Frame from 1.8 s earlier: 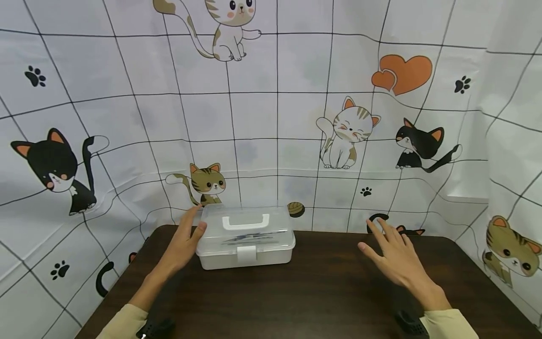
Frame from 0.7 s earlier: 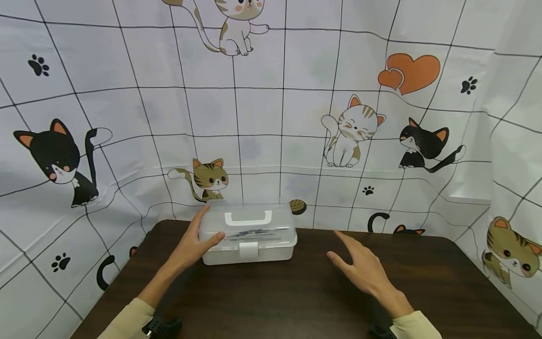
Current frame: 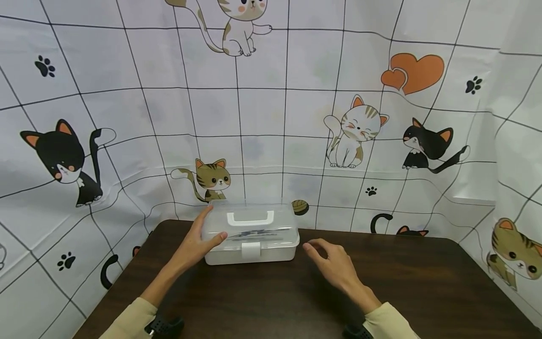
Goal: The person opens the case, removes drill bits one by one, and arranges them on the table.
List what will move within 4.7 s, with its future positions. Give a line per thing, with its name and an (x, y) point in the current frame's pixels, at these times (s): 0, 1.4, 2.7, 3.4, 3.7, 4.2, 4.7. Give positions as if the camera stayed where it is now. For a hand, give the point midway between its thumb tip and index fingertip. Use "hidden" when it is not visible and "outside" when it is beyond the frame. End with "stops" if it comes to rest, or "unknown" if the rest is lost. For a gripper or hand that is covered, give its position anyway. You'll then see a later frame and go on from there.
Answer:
right hand: (302, 244) (249, 254) (250, 252) (250, 247) (249, 248) (249, 252) (253, 259)

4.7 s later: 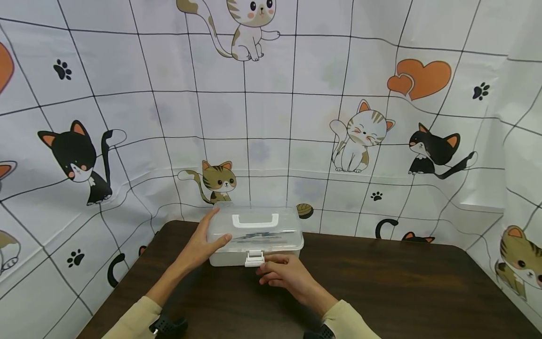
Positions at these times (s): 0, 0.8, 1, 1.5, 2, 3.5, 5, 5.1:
right hand: (257, 261) (256, 263) (256, 263) (258, 264) (262, 266) (290, 230) (293, 234) (296, 234)

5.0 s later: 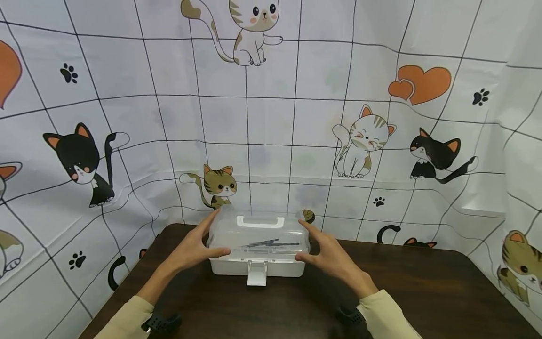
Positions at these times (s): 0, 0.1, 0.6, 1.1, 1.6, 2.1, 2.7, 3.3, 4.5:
white plastic case with clear lid: (258, 244) (258, 245) (260, 248) (258, 249) (259, 257) (257, 261) (262, 260) (263, 264) (264, 281)
left hand: (222, 227) (221, 227) (215, 229) (213, 226) (213, 219) (208, 218) (210, 215) (214, 216) (220, 229)
right hand: (294, 238) (297, 238) (305, 236) (304, 234) (310, 224) (311, 224) (309, 221) (311, 220) (313, 231)

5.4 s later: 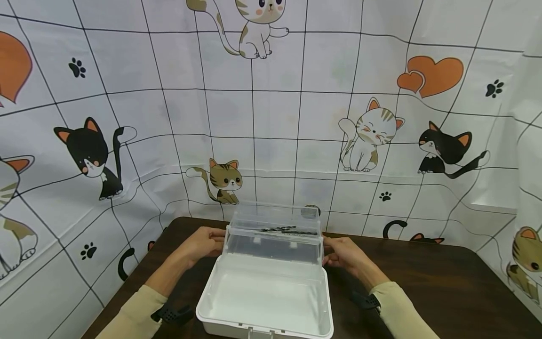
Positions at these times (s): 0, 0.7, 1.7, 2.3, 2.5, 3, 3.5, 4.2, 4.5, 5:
black drill bit: (299, 233) (299, 233) (299, 233) (299, 233) (299, 233) (299, 232) (303, 226) (308, 215) (315, 215) (343, 219)
left hand: (228, 237) (229, 239) (234, 217) stops
right hand: (314, 241) (316, 243) (318, 216) (307, 229) (307, 229) (307, 231) (311, 221) (317, 212) (325, 210) (351, 216)

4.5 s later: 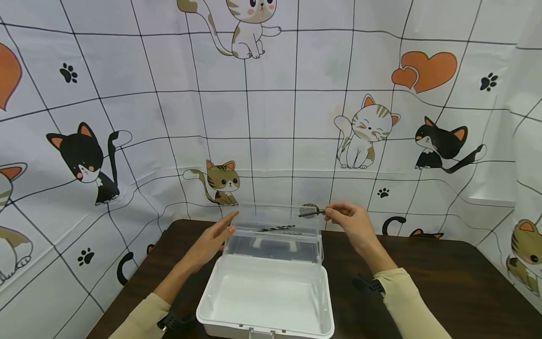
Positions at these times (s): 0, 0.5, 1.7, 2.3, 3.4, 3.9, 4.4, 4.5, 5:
black drill bit: (313, 214) (341, 217) (350, 247) (349, 251) stops
right hand: (323, 208) (349, 214) (357, 243) (356, 247) (352, 240) (333, 224) (303, 219) (298, 222) (292, 230)

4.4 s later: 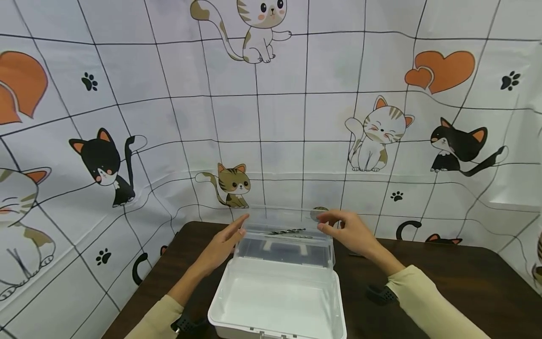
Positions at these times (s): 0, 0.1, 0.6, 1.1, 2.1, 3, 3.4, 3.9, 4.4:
silver drill bit: hidden hidden (290, 234) (291, 233) (297, 230) (340, 221) (357, 231) (368, 253) (368, 258)
right hand: (313, 222) (309, 225) (302, 233) (303, 237) (308, 224) (353, 219) (370, 229) (377, 249) (377, 256)

